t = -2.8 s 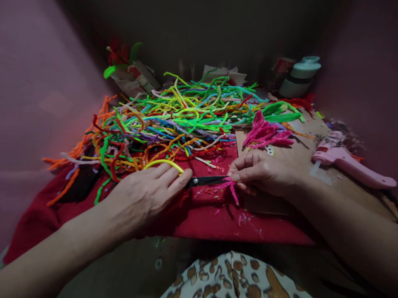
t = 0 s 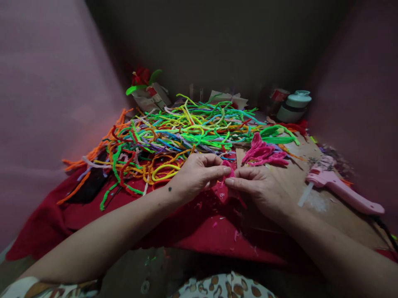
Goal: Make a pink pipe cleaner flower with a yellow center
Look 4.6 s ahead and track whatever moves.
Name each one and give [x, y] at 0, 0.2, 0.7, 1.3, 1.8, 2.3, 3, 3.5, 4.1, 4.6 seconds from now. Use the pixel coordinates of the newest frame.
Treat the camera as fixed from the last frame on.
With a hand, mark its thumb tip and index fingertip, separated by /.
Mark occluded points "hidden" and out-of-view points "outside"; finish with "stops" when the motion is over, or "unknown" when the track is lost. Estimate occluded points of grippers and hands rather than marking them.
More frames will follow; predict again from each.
right hand: [226, 179]/[234, 192] [227, 178]/[235, 191] [227, 176]/[228, 181] [228, 174]/[231, 180] [226, 175]/[231, 182] [224, 179]/[227, 187] [230, 168]/[242, 182] [233, 166]/[239, 171] [234, 163]/[232, 160] [236, 162]/[238, 170]

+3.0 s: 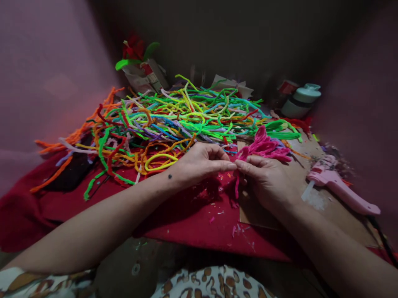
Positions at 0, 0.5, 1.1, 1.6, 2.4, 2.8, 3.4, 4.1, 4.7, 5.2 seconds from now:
right hand: [235, 162]/[246, 177] [238, 160]/[243, 165] [240, 157]/[237, 153] [241, 156]/[242, 165] [243, 152]/[239, 157] [239, 156]/[238, 168] [240, 164]/[239, 159] [237, 163]/[240, 156] [242, 161]/[245, 155] [239, 167]/[242, 154]

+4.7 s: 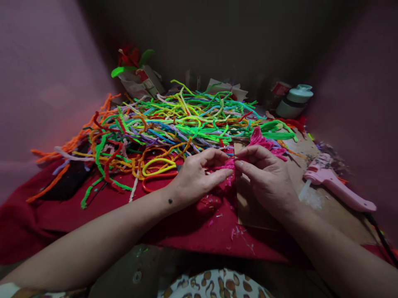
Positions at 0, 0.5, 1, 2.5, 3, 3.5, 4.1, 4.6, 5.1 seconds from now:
pink pipe cleaner petal: [229, 166] [233, 164] [231, 168] [228, 167] [229, 167] [229, 166] [228, 173] [229, 178] [227, 182]
left hand: [233, 169]/[231, 164] [230, 171]/[230, 171] [227, 171]/[229, 181] [225, 175]/[224, 170] [230, 171]/[227, 165] [225, 171]/[226, 164] [221, 170]/[222, 174] [207, 161]/[209, 164] [195, 179]/[199, 182]
right hand: [237, 163]/[240, 158] [234, 169]/[237, 157] [231, 173]/[232, 158] [224, 174]/[228, 172] [227, 172]/[231, 170] [228, 169]/[229, 170] [225, 174]/[226, 180] [225, 175]/[227, 176] [224, 179]/[227, 185]

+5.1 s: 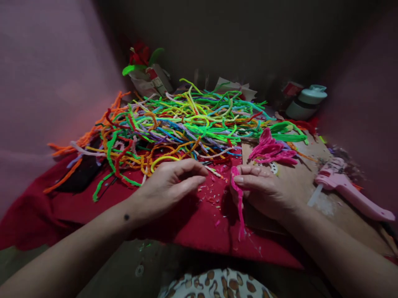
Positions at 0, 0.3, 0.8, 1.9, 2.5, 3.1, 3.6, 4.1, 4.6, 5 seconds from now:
pink pipe cleaner petal: [236, 182] [233, 182] [232, 186] [238, 174] [233, 165] [236, 168] [235, 169] [234, 167] [236, 167] [236, 170]
left hand: [204, 178]/[207, 181] [230, 180]/[229, 187] [226, 186]/[224, 192] [232, 192]/[245, 183] [229, 167]/[225, 170] [235, 172]/[231, 178] [234, 175]/[229, 177] [233, 173]/[229, 175] [232, 173]/[230, 176] [234, 175]/[232, 179]
right hand: [233, 180]/[236, 185] [231, 184]/[234, 188] [229, 191]/[231, 193] [236, 173]/[239, 178] [242, 166]/[238, 165] [239, 167]/[238, 172] [242, 164]/[239, 174] [242, 162]/[239, 169] [238, 171]/[240, 173] [241, 175]/[240, 176]

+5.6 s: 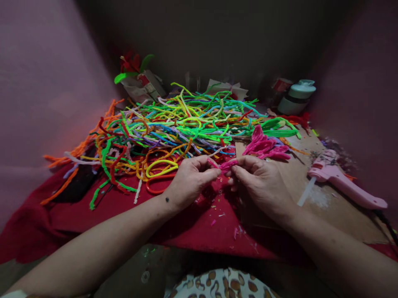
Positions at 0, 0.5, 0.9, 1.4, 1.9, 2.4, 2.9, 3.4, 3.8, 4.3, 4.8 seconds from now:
pink pipe cleaner petal: [226, 166] [226, 168] [225, 165] [227, 171] [222, 178] [223, 174] [226, 170] [223, 175] [232, 157] stops
left hand: [224, 172]/[220, 176] [225, 173]/[220, 176] [226, 169]/[223, 172] [229, 167]/[230, 164] [222, 166]/[224, 171] [226, 167]/[228, 174] [228, 152]/[223, 161] [226, 158]/[219, 167] [232, 150]/[225, 154] [227, 161]/[221, 165] [220, 162]/[220, 167]
right hand: [229, 167]/[230, 169] [230, 165]/[227, 169] [226, 165]/[225, 174] [222, 174]/[225, 186] [217, 178]/[220, 186] [219, 178]/[222, 190] [224, 166]/[228, 177] [221, 171]/[226, 182] [228, 160]/[232, 171] [230, 162]/[231, 164] [228, 162]/[229, 167]

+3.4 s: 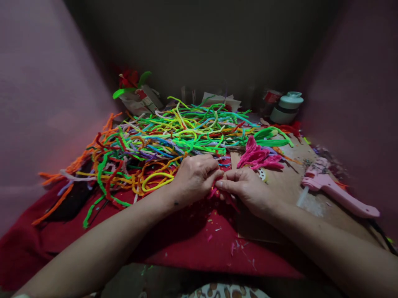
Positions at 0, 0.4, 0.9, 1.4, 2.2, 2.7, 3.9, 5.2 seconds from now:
pink pipe cleaner petal: [218, 189] [226, 171] [225, 171] [226, 173] [227, 173] [229, 170] stops
left hand: [220, 171]/[214, 181] [225, 164]/[219, 167] [221, 175]/[216, 179] [215, 175]/[215, 180] [225, 176]/[223, 185] [225, 181]/[220, 184] [222, 180]/[215, 194] [218, 178]/[218, 182]
right hand: [216, 184]/[221, 196] [222, 174]/[227, 184] [225, 175]/[225, 177] [222, 175]/[224, 180] [224, 171]/[223, 175] [224, 172]/[233, 182] [225, 172]/[225, 178] [228, 168]/[228, 175]

